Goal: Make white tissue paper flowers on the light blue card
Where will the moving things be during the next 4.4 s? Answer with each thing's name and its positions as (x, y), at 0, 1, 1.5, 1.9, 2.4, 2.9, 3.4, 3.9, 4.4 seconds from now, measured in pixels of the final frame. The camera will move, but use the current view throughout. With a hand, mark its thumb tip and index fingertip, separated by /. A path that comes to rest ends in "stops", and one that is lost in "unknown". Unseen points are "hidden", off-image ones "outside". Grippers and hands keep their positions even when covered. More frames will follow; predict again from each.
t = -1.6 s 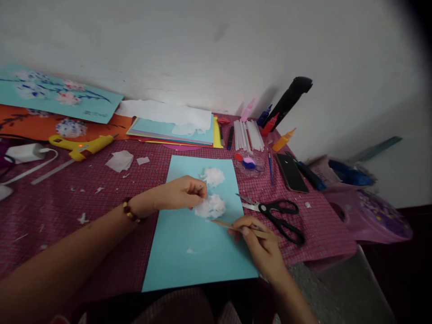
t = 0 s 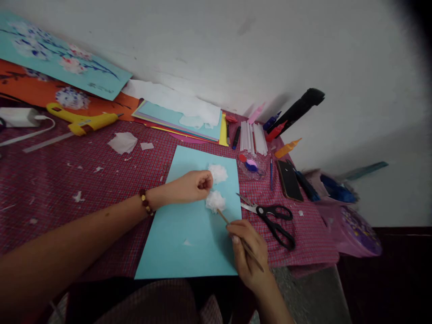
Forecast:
thin wooden stick: (240, 239) (266, 230) (257, 228) (248, 225) (234, 222) (270, 218) (248, 216) (246, 211) (247, 210)
small white tissue piece: (147, 146) (147, 146) (147, 146) (144, 140) (214, 233) (209, 194) (202, 190) (201, 200) hidden
left hand: (204, 193)/(209, 192) (206, 206)/(203, 207) (141, 151)/(141, 152) (143, 140)/(139, 148) (211, 233)/(204, 237) (214, 199)/(203, 198) (206, 190)/(197, 189) (198, 198)/(195, 199) (210, 206)/(211, 211)
right hand: (234, 239)/(225, 233) (261, 227)/(254, 226) unknown

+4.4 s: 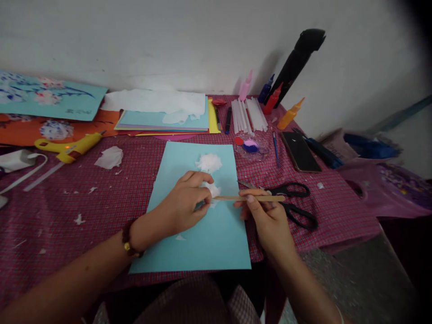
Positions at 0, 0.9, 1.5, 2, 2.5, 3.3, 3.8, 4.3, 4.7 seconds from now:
thin wooden stick: (248, 198) (227, 221) (262, 215) (235, 219) (225, 224) hidden hidden (267, 209) (239, 217)
white tissue square: hidden hidden hidden hidden hidden hidden hidden (101, 169) (190, 182)
left hand: (207, 203)/(209, 207) (195, 183)/(200, 175) (200, 187)/(203, 186) (201, 191)/(205, 188) (208, 197)/(219, 176) (60, 144)/(67, 150) (94, 158)/(100, 161) (115, 166)/(97, 171) (193, 179)/(194, 180)
right hand: (248, 195)/(242, 194) (231, 225)/(219, 223) (257, 212)/(247, 211) (235, 223)/(223, 220) (226, 233)/(215, 229) unknown

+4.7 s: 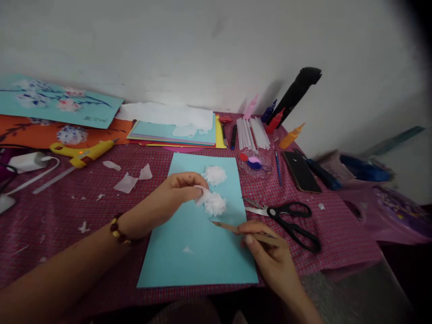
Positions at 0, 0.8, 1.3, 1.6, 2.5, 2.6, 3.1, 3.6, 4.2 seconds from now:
thin wooden stick: (246, 234) (250, 225) (248, 224) (250, 227) (235, 238) (234, 239) (229, 237) (253, 235) (250, 235)
white tissue square: (202, 196) (203, 202) (205, 221) (210, 218) (210, 214) (210, 213) (213, 212) stops
left hand: (205, 193)/(206, 194) (206, 195)/(206, 210) (204, 215)/(205, 211) (207, 209)/(208, 211) (204, 193)/(207, 193) (203, 194)/(207, 195) (200, 196)/(207, 196) (208, 198)/(208, 200) (207, 230)/(204, 228)
right hand: (246, 237)/(240, 235) (247, 225)/(242, 220) (247, 225)/(241, 221) (252, 231)/(246, 225) (236, 247)/(225, 239) (235, 248)/(223, 239) (235, 251)/(219, 243) (248, 234)/(240, 229) (243, 234)/(234, 228)

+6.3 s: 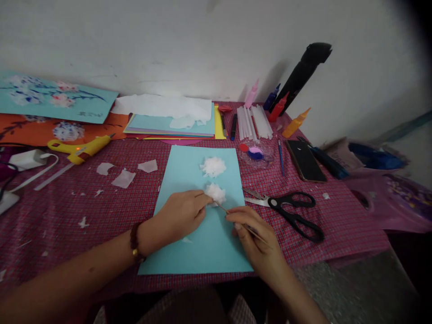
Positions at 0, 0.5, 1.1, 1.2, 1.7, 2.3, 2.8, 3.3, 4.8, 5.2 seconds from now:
thin wooden stick: (243, 224) (265, 215) (249, 214) (248, 213) (254, 214) (250, 213) (254, 217) (246, 226) (240, 229) (247, 233)
white tissue piece: (148, 166) (148, 166) (148, 166) (148, 166) (148, 166) (207, 229) (211, 216) (212, 210) hidden hidden
left hand: (202, 207)/(211, 205) (201, 205)/(212, 204) (198, 199)/(200, 202) (199, 198)/(201, 202) (131, 170)/(146, 167) (201, 217)/(201, 225) (205, 207)/(205, 211) (209, 201)/(207, 204) (210, 204)/(212, 199) (209, 198)/(211, 196)
right hand: (237, 225)/(226, 221) (273, 217)/(266, 216) (253, 217)/(245, 214) (252, 216)/(244, 214) (256, 216)/(251, 213) (254, 214)/(248, 214) (262, 219)/(255, 219) (249, 229)/(241, 227) (241, 235)/(230, 231) (251, 241)/(240, 235)

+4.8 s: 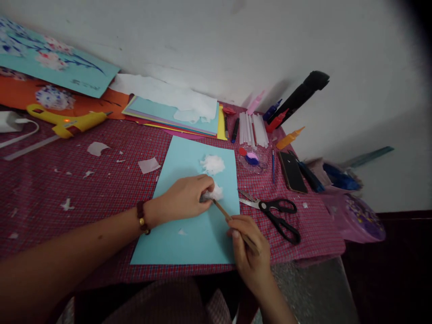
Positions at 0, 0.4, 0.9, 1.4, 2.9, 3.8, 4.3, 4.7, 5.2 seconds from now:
thin wooden stick: (235, 226) (242, 229) (253, 231) (240, 222) (239, 227) (225, 227) (229, 226) (242, 222) (258, 218)
white tissue square: (149, 166) (149, 166) (149, 166) (178, 160) (207, 197) hidden hidden hidden hidden
curled white tissue piece: (97, 148) (97, 148) (97, 148) (97, 148) (97, 148) (97, 148) (97, 148) (97, 148) (104, 131)
left hand: (208, 200)/(210, 195) (207, 194)/(209, 192) (164, 200)/(171, 197) (172, 163)/(175, 166) (202, 195)/(208, 196) (192, 193)/(206, 189) (207, 200)/(209, 202) (189, 189)/(194, 179) (100, 134)/(97, 141)
right hand: (235, 232)/(226, 226) (244, 237)/(236, 231) (255, 235)/(248, 232) (242, 225)/(235, 222) (243, 236)/(235, 233) (230, 241)/(214, 233) (232, 242)/(217, 237) unknown

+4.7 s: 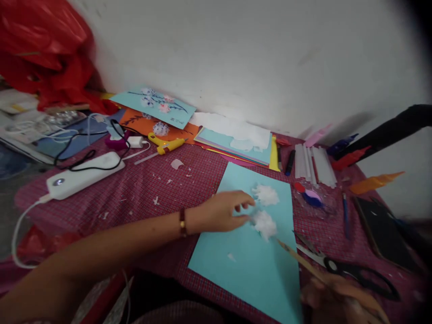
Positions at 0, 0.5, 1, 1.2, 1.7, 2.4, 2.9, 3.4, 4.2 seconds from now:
thin wooden stick: (302, 274) (328, 278) (311, 239) (307, 238) (321, 261) (336, 282) (338, 284) (318, 273) (291, 273)
curled white tissue piece: (177, 164) (189, 153) (271, 221) (268, 242) (265, 239) (268, 241) (264, 245) (271, 235) hidden
left hand: (244, 214)/(248, 206) (187, 155)/(183, 160) (266, 221)/(264, 222) (262, 242)/(255, 243) (260, 232)/(257, 236) (260, 232)/(258, 238) (255, 236)/(251, 242) (260, 230)/(256, 235) (251, 209)/(258, 213)

